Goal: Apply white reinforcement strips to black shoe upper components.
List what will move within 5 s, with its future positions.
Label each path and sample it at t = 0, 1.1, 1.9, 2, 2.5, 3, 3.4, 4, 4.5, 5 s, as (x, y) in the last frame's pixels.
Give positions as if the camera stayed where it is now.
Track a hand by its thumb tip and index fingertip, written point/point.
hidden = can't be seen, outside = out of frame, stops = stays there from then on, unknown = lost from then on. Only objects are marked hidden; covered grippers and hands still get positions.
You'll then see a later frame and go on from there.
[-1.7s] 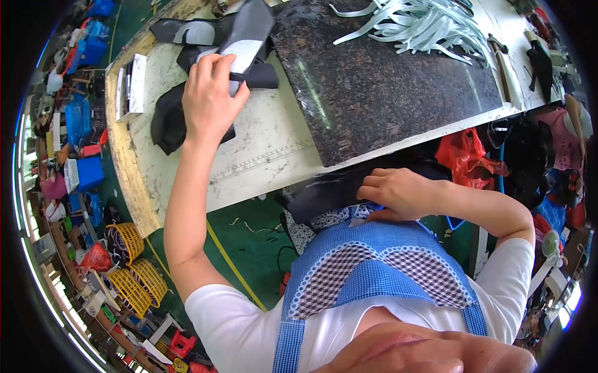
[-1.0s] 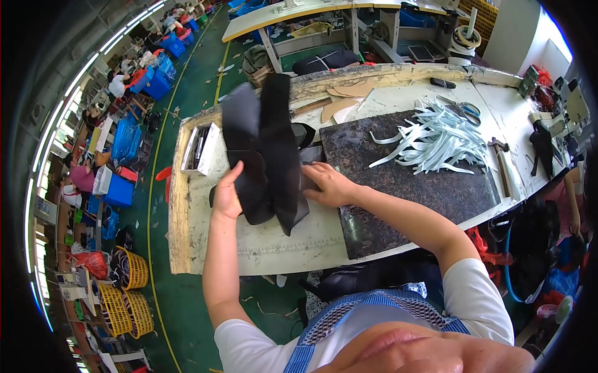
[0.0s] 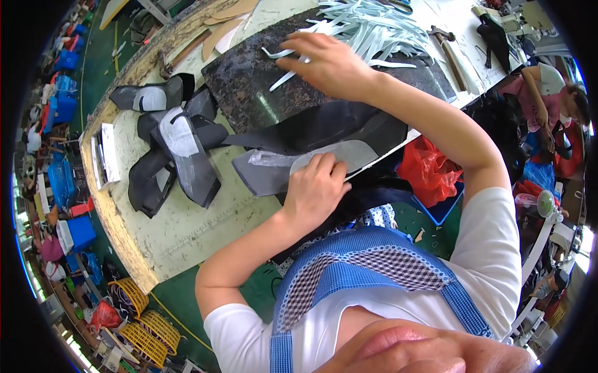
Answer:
black shoe upper with grey lining: (318, 147) (320, 146) (327, 148) (328, 151) (332, 147) (331, 152) (331, 151) (316, 147) (311, 142) (345, 148)
white reinforcement strip: hidden outside (454, 84) (376, 159) (304, 176) (325, 164) (331, 153) (319, 145) (306, 149) (295, 155)
left hand: (343, 185)/(342, 170) (376, 12)/(364, 7) (294, 207)/(296, 192) (305, 216)/(302, 195) (308, 219)/(307, 195) (305, 212)/(307, 181) (340, 196)/(339, 162) (337, 175)/(340, 149) (365, 168)/(363, 125) (341, 143)/(337, 140)
right hand: (299, 66)/(286, 59) outside (456, 104)/(421, 84) (393, 160)/(381, 153) (310, 172)/(315, 174) (348, 152)/(352, 147) (363, 126)/(372, 115) (379, 123)/(382, 119) (379, 114)/(387, 111) (387, 134)/(383, 120)

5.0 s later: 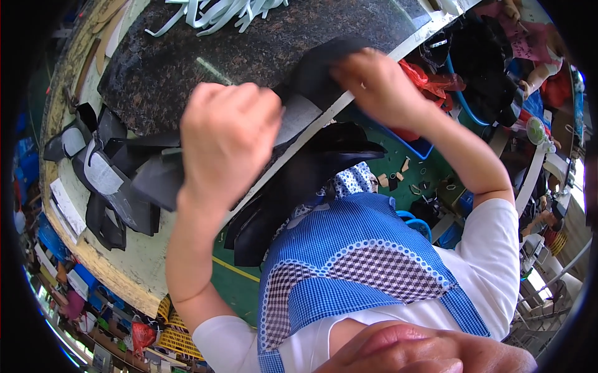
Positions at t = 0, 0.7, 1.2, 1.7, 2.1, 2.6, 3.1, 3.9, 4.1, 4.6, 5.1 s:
black shoe upper with grey lining: (285, 114) (257, 135) (254, 143) (257, 138) (255, 152) (255, 139) (276, 201) (293, 188) stops
black shoe upper with grey lining: (110, 185) (110, 185) (110, 185) (110, 185) (110, 185) (110, 185) (117, 184) (250, 125) (263, 113) (253, 127) (253, 127)
white reinforcement strip: (223, 143) (204, 163) hidden hidden hidden hidden hidden hidden hidden hidden hidden
left hand: (272, 114)/(264, 115) (300, 129)/(295, 132) (230, 167)/(238, 153) (208, 163)/(207, 145) (199, 193)/(208, 166) (226, 206)/(200, 175) (100, 154)/(85, 151) (280, 168)/(286, 151) (297, 174)/(298, 142) outside outside
right hand: (339, 80)/(330, 62) (350, 93)/(325, 83) (304, 145)/(275, 135) (269, 142)/(236, 126) (286, 150)/(241, 149) (309, 129)/(292, 122) (310, 218)/(302, 202) (316, 185)/(303, 166) outside unknown

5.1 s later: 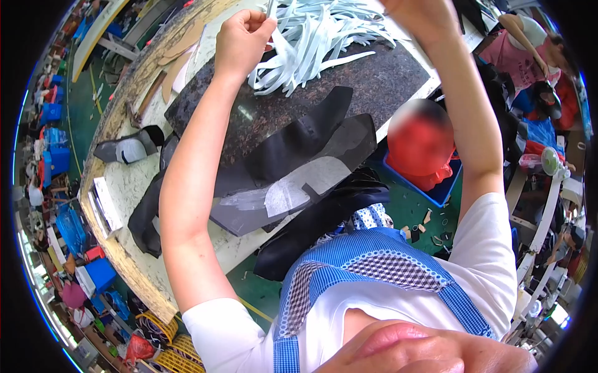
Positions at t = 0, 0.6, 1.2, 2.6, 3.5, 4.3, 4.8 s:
black shoe upper with grey lining: (294, 168) (304, 160) (313, 163) (301, 157) (315, 161) (320, 168) (308, 175)
white reinforcement strip: (273, 7) (397, 70) (285, 194) (290, 165) hidden hidden hidden
left hand: (280, 20)/(273, 20) (278, 226)/(276, 208) (292, 232)/(287, 210) (318, 188)/(314, 159) (322, 167)/(315, 169) (303, 169)/(299, 159) (257, 197)/(262, 185)
right hand: outside (404, 52)/(381, 75) (288, 195)/(298, 186) (344, 127)/(352, 123) (375, 113)/(357, 110) (335, 157)/(322, 149) (319, 185)/(302, 164)

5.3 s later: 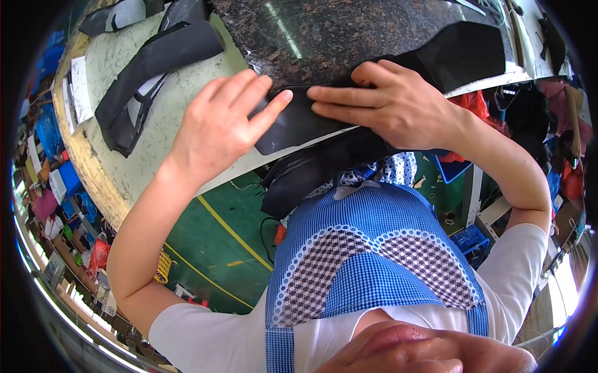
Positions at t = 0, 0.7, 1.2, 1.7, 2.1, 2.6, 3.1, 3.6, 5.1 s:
black shoe upper with grey lining: (332, 104) (338, 157) (376, 151) stops
black shoe upper with grey lining: (142, 70) (144, 65) (162, 71) (96, 116) (359, 46) (344, 50) (344, 50) (344, 50) (357, 39)
black shoe upper with grey lining: hidden hidden (192, 129) (197, 91) (186, 87) stops
white reinforcement strip: hidden hidden hidden hidden hidden hidden outside outside (541, 82)
left hand: (251, 115)/(282, 92) (143, 76)/(119, 60) (176, 72)/(173, 63) (67, 114)/(64, 102) (394, 12)/outside outside outside unknown
right hand: (366, 117)/(328, 103) (372, 171)/(371, 161) (219, 97)/(182, 68) (238, 88)/(213, 67) (305, 211)/(306, 193) outside unknown

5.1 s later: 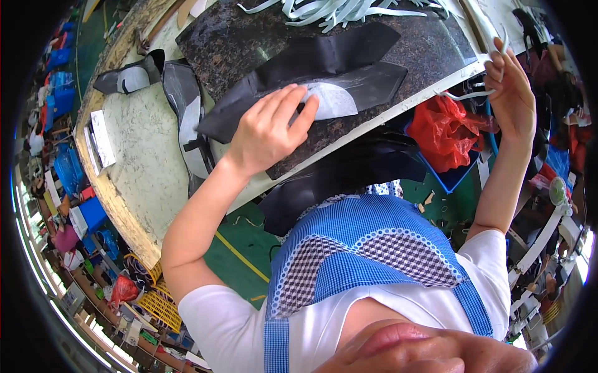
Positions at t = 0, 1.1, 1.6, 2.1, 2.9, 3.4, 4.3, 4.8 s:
black shoe upper with grey lining: (308, 84) (312, 120) (294, 112) (299, 86) (317, 114) (320, 117) (308, 103) (299, 107)
white reinforcement strip: (495, 61) (330, 70) (281, 69) (389, 25) (297, 145) (315, 126) (303, 104) (299, 108)
left hand: (299, 118)/(313, 102) (274, 163)/(279, 147) (283, 145)/(287, 148) (246, 143)/(255, 127) (289, 185)/(290, 164) (305, 187)/(297, 152) (313, 146)/(314, 119) (352, 136)/(347, 90)
right hand: (512, 66)/(488, 37) (303, 64)/(297, 66) (248, 65)/(249, 81) (400, 1)/(369, 11) (304, 140)/(310, 138) (335, 106)/(341, 97) (367, 78)/(374, 70) (367, 70)/(373, 65)

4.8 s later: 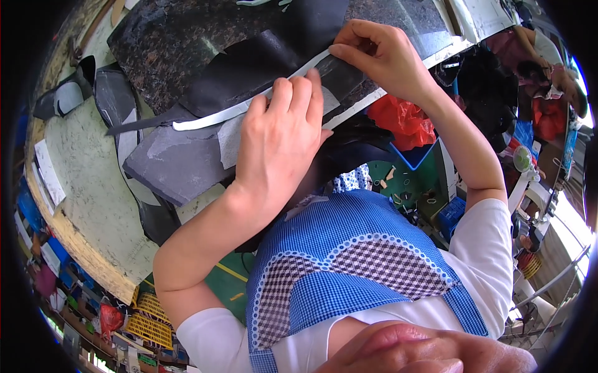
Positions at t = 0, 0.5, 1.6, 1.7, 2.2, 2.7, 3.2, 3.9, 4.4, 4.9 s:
black shoe upper with grey lining: (252, 103) (269, 88) (271, 119) (263, 132) (259, 129) (256, 136) (250, 147) (271, 150) (274, 223) (274, 223)
black shoe upper with grey lining: (126, 149) (126, 149) (126, 149) (126, 149) (126, 149) (126, 149) (126, 149) (126, 149) (138, 168) (50, 175)
black shoe upper with grey lining: hidden hidden hidden hidden hidden hidden hidden hidden (159, 176) (140, 168)
white reinforcement strip: (252, 104) (283, 81) hidden hidden hidden hidden hidden hidden hidden hidden
left hand: (317, 130)/(310, 78) (281, 64)/(253, 44) (238, 126)/(231, 116) (221, 141)/(223, 126) (233, 124)/(227, 116) (216, 145)/(219, 129) (213, 158)/(226, 137) (179, 145)/(150, 145) (105, 165)/(102, 148) unknown
right hand: (333, 53)/(339, 46) (339, 81)/(327, 52) (321, 98)/(303, 86) (324, 106)/(302, 96) (275, 116)/(266, 97) (283, 126)/(257, 112) (295, 136)/(253, 125) (330, 165)/(324, 158) (222, 194)/(197, 179) (184, 187)/(163, 164)

